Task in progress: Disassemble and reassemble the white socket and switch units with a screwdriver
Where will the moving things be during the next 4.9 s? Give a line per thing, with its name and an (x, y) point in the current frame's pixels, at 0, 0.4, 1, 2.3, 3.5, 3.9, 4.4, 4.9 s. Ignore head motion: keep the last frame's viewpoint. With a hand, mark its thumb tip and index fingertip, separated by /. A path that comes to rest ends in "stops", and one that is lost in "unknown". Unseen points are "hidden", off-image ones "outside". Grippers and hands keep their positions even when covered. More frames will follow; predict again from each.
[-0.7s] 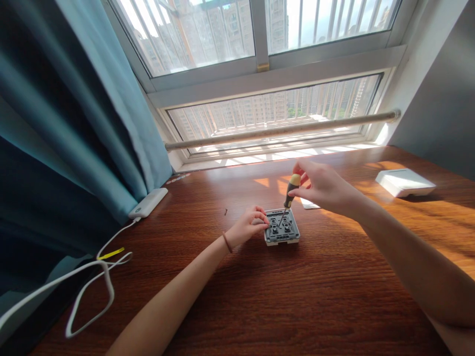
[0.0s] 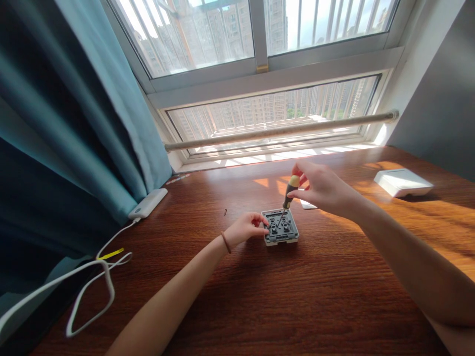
yellow and grey screwdriver: (286, 203) (287, 203) (287, 202) (340, 226) (357, 256) (360, 257) (359, 272) (356, 271)
dark grey switch mechanism: (280, 225) (280, 225) (280, 225) (282, 225) (281, 225) (278, 224) (274, 215) (252, 204)
small dark screw: hidden (268, 227) (252, 205) (225, 212) stops
left hand: (271, 233)/(269, 228) (270, 229)/(269, 227) (250, 201)/(250, 204) (286, 245)/(277, 210) (283, 242)/(276, 211) (281, 238)/(275, 212) (269, 228)/(272, 210) (246, 211)/(248, 199)
right hand: (290, 194)/(295, 182) (289, 194)/(295, 181) (289, 195)/(295, 182) (325, 207)/(332, 215) (320, 233)/(304, 225) (321, 238)/(298, 227) (317, 251)/(291, 223) (317, 249)/(293, 226)

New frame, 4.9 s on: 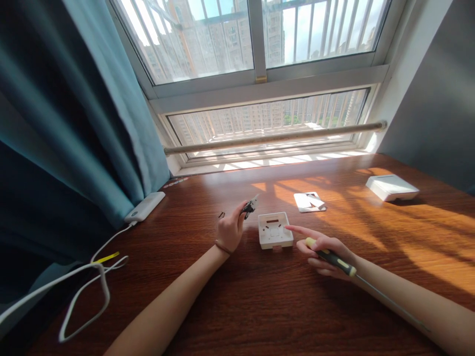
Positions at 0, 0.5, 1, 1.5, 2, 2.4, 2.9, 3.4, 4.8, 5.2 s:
yellow and grey screwdriver: (349, 269) (344, 291) (345, 287) (344, 286) (342, 259) (342, 273) (328, 283) (335, 258) (346, 216) (355, 227)
white back box: (275, 230) (275, 230) (275, 230) (275, 230) (280, 223) (288, 230) (290, 233) (203, 190) (189, 201) (188, 202)
left hand: (244, 213)/(247, 202) (251, 217)/(252, 208) (247, 218)/(249, 206) (250, 223)/(256, 210) (275, 242)/(275, 242) (280, 247)/(283, 247) (293, 267)/(271, 219) (213, 198)/(187, 188) (198, 204)/(174, 198) (213, 201)/(193, 188)
right hand: (312, 249)/(289, 227) (307, 268)/(284, 237) (306, 265)/(285, 238) (304, 261)/(286, 237) (309, 236)/(300, 227) (306, 237)/(306, 248) (299, 242)/(298, 246) (309, 223)/(310, 225) (331, 201)/(340, 205) (338, 201)/(340, 208)

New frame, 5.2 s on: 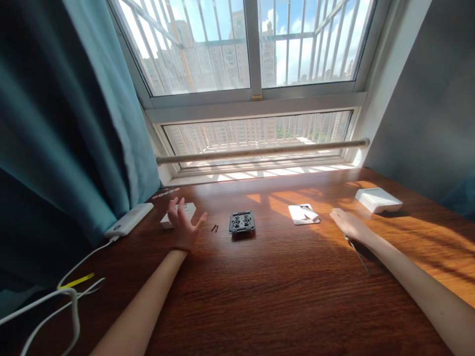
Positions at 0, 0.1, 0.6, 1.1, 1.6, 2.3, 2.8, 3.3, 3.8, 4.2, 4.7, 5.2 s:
dark grey switch mechanism: (242, 222) (242, 222) (242, 223) (288, 245) (291, 248) (286, 247) (286, 247) (291, 243) (290, 243) (292, 248) stops
white rocker cover: (312, 215) (312, 215) (312, 215) (312, 215) (310, 213) (292, 238) (294, 241) (297, 242) (297, 243) (299, 249) stops
left hand: (207, 214)/(186, 200) (227, 223)/(214, 202) (245, 235)/(238, 211) (295, 268)/(285, 229) (295, 267)/(286, 230) (293, 264)/(282, 232) (294, 264)/(288, 232) (296, 264)/(282, 222) (297, 250)/(297, 248) (300, 255)/(292, 243) stops
right hand: (331, 214)/(333, 220) (331, 216)/(332, 218) (328, 220)/(329, 214) (325, 220)/(327, 212) (315, 221)/(311, 221) (299, 254)/(293, 249) (299, 249)/(296, 241) (296, 246)/(291, 238) (300, 243)/(294, 241) (299, 243)/(295, 244) (298, 244)/(294, 243) (302, 237)/(298, 240)

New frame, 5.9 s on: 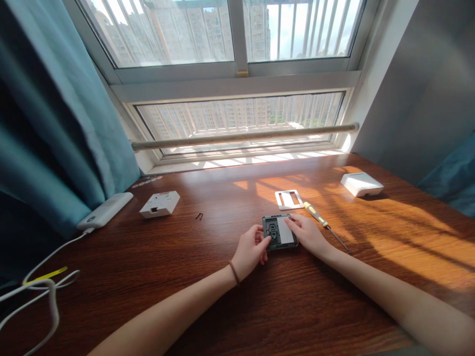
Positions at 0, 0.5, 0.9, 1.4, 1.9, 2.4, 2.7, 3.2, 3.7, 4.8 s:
white rocker cover: (287, 200) (287, 200) (287, 200) (287, 198) (284, 194) (273, 212) (271, 228) (271, 227) (271, 231) (266, 239)
left hand: (273, 236)/(269, 233) (274, 236)/(267, 237) (262, 206)/(260, 205) (281, 182)/(286, 191) (279, 187)/(280, 192) (274, 208)/(269, 208) (272, 225)/(268, 218) (273, 241)/(269, 219) (274, 245)/(272, 220) (276, 239)/(278, 228)
right hand: (285, 219)/(283, 226) (287, 218)/(284, 218) (292, 211)/(290, 196) (289, 207)/(287, 191) (290, 208)/(286, 193) (283, 229)/(281, 201) (280, 241)/(278, 208) (282, 244)/(279, 207) (285, 253)/(277, 209) (279, 259)/(274, 217)

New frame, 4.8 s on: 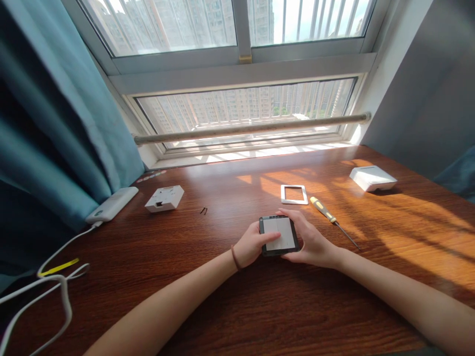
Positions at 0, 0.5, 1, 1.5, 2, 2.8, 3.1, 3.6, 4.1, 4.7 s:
dark grey switch mechanism: (278, 234) (278, 234) (274, 226) (269, 220) (271, 221) (273, 223) (275, 222) (276, 219) (275, 214) (196, 190)
white rocker cover: (286, 233) (285, 233) (280, 224) (274, 216) (277, 218) (279, 221) (281, 220) (282, 217) (281, 214) (202, 188)
white rocker cover: (272, 234) (271, 234) (267, 224) (263, 217) (266, 220) (268, 223) (268, 221) (269, 218) (269, 212) (191, 189)
white square switch frame: (294, 194) (294, 194) (294, 194) (294, 196) (272, 215) (273, 221) (275, 221) (276, 217) (274, 214) (196, 189)
left hand: (283, 235)/(284, 224) (282, 234)/(284, 223) (273, 224)/(275, 215) (257, 209)/(273, 209) (255, 207)/(277, 209) (264, 214)/(276, 211) (279, 233)/(280, 213) (277, 230)/(276, 212) (270, 220)/(270, 209) (188, 188)/(189, 188)
right hand: (286, 255)/(280, 212) (286, 254)/(280, 213) (290, 232)/(288, 201) (299, 205)/(294, 209) (292, 230)/(277, 226) (287, 220)/(282, 219) (286, 223)/(282, 221) (286, 224)/(287, 220) stops

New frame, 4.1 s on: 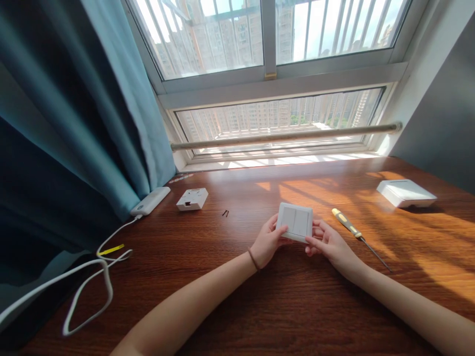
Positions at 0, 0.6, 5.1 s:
dark grey switch mechanism: (295, 222) (219, 193) (222, 193)
white rocker cover: (301, 222) (223, 192) (226, 191)
white rocker cover: (289, 220) (215, 192) (217, 191)
white square switch frame: (295, 222) (219, 192) (222, 192)
left hand: (292, 227)/(291, 217) (213, 190)/(214, 191) (302, 257)/(288, 259)
right hand: (306, 236)/(305, 225) (306, 236)/(305, 228) (397, 200)/(461, 187)

